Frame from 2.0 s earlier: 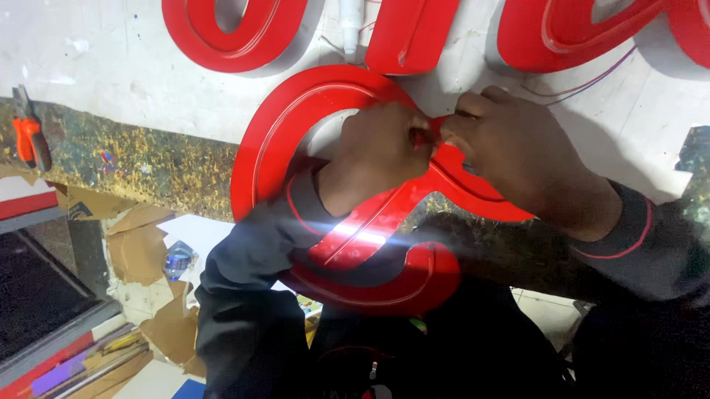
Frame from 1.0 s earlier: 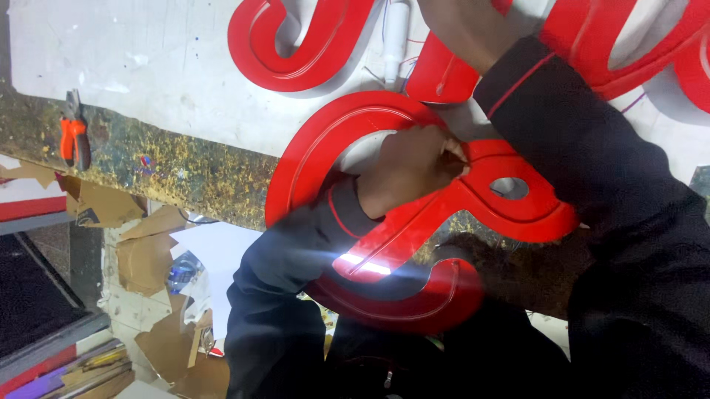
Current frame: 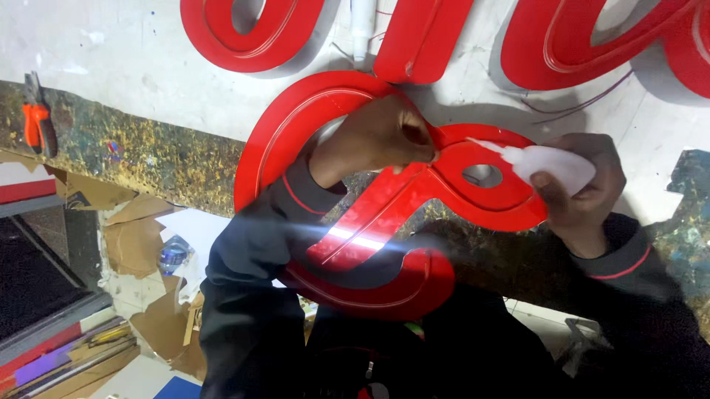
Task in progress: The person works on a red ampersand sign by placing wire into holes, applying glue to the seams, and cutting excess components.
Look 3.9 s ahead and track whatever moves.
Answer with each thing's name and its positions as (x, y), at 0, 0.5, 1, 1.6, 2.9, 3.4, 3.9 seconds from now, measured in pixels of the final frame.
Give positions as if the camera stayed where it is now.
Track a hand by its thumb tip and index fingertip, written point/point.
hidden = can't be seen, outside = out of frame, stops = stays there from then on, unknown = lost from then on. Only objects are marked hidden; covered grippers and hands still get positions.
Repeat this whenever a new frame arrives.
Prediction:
translucent glue bottle with thin nozzle: (550, 168) (553, 172) (550, 185) (553, 185) (514, 187) (521, 168) (518, 171)
left hand: (439, 154)/(423, 170) (443, 155)/(432, 161) (438, 142)/(420, 160) (434, 148)/(432, 156) (434, 152)/(410, 166) (429, 153)/(423, 165) (429, 149)/(424, 162)
right hand: (535, 175)/(555, 148) (539, 180)/(563, 149) (524, 192)/(555, 167) (534, 188)/(566, 163) (491, 191)/(518, 167) (499, 164)/(525, 142) (496, 170)/(524, 147)

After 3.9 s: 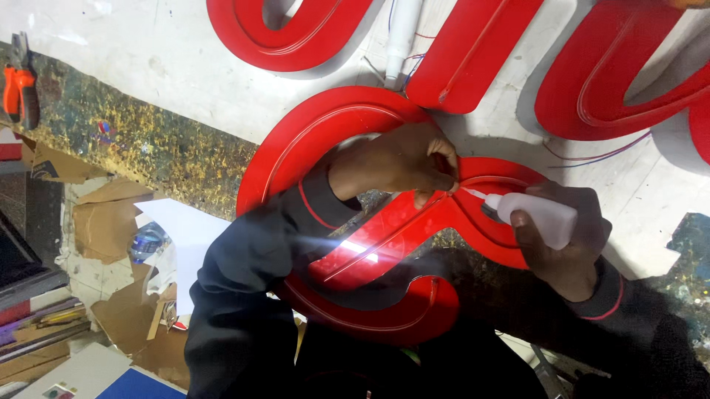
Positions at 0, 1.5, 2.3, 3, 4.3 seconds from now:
translucent glue bottle with thin nozzle: (537, 216) (541, 223) (535, 227) (533, 229) (525, 235)
right hand: (516, 212)/(545, 193) (518, 215)/(543, 200) (512, 221)/(538, 202) (509, 225)/(529, 207) (505, 230)/(526, 214)

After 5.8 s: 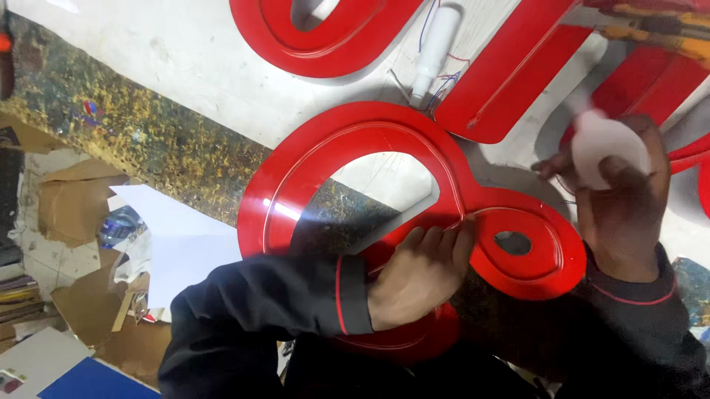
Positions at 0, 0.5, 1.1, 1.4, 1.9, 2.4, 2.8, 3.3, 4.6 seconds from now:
translucent glue bottle with thin nozzle: (607, 151) (545, 155) (522, 153) stops
slim white spray bottle: (437, 47) (437, 47) (457, 64) (504, 270) (545, 259) (532, 267) (531, 259) (540, 266) (533, 286)
left hand: (451, 244)/(471, 217) (462, 136)/(456, 134) (447, 71)/(437, 51) (511, 277)/(510, 260) (480, 221)/(485, 211) (460, 231)/(467, 228) (421, 249)/(442, 241) (457, 239)/(462, 229) (451, 257)/(450, 249)
right hand: (594, 164)/(603, 140) (529, 162)/(536, 146) (581, 204)/(569, 157) (493, 280)/(544, 221) (536, 261)/(521, 234) (508, 266)/(512, 254) (508, 258)/(516, 244) (521, 263)/(518, 243) (494, 289)/(506, 275)

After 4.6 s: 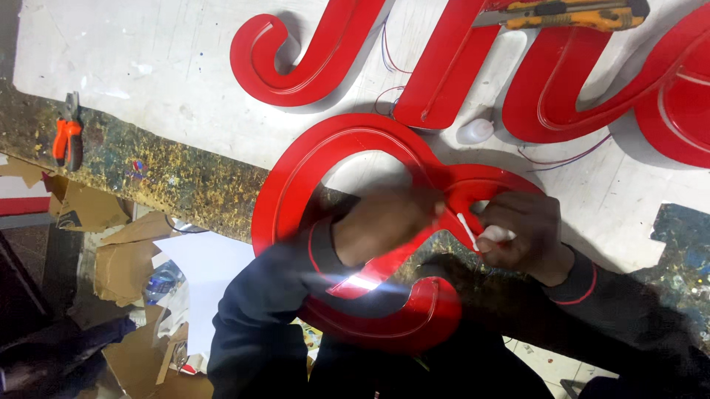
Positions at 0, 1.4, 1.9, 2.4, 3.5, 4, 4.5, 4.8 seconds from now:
slim white spray bottle: (498, 233) (485, 223) (481, 225) (481, 217) (483, 225) (471, 229) (569, 186) (565, 184)
left hand: (428, 225)/(428, 221) (436, 190)/(439, 190) (436, 191)/(437, 190) (430, 193)/(437, 189) (431, 194)/(437, 190) (429, 193)/(436, 191) (435, 181)/(437, 179) (448, 189)/(449, 185)
right hand: (465, 242)/(479, 233) (461, 217)/(480, 220) (456, 217)/(477, 217) (464, 203)/(487, 216) (458, 220)/(477, 215) (452, 220)/(461, 210) (540, 203)/(550, 178) (560, 204)/(540, 169)

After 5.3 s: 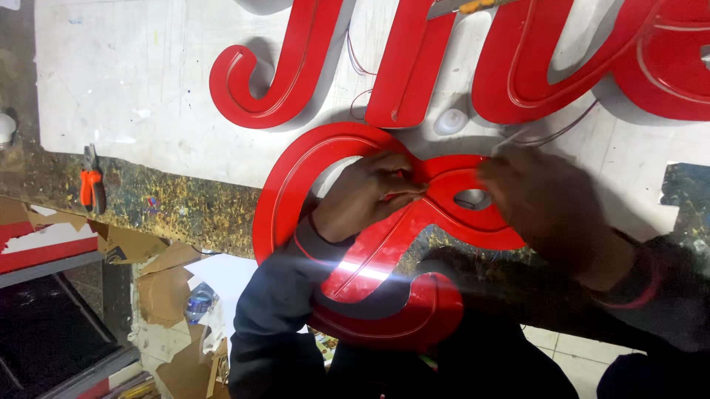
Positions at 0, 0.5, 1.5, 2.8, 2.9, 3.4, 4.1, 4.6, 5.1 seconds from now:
right hand: (494, 184)/(484, 176) (451, 183)/(440, 176) (449, 184)/(441, 177) (451, 176)/(451, 168) (455, 180)/(450, 167) (461, 189)/(451, 168) (447, 174)/(452, 174) (449, 173)/(460, 178) (450, 172)/(458, 176)

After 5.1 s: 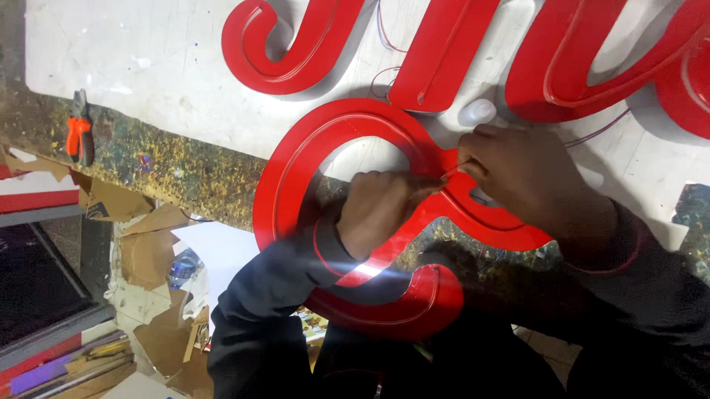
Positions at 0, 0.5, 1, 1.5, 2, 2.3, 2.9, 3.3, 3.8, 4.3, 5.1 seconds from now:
translucent glue bottle with thin nozzle: (477, 112) (477, 112) (477, 112) (477, 112) (477, 112) (477, 112) (477, 112) (477, 112) (477, 112) (477, 112) (485, 94)
left hand: (427, 191)/(439, 187) (434, 194)/(443, 181) (427, 201)/(444, 181) (440, 193)/(431, 174) (437, 195)/(442, 183) (438, 195)/(444, 180) (418, 177)/(430, 161) (414, 175)/(430, 166) (411, 176)/(424, 173) (418, 160)/(427, 155) (417, 156)/(425, 155)
right hand: (469, 163)/(477, 169) (469, 165)/(472, 169) (470, 167)/(476, 173) (466, 166)/(473, 168) (462, 170)/(467, 174) (459, 172)/(467, 173) (461, 167)/(458, 166) (456, 173)/(461, 169) (458, 170)/(464, 173) (477, 140)/(497, 101) (497, 81)/(498, 74)

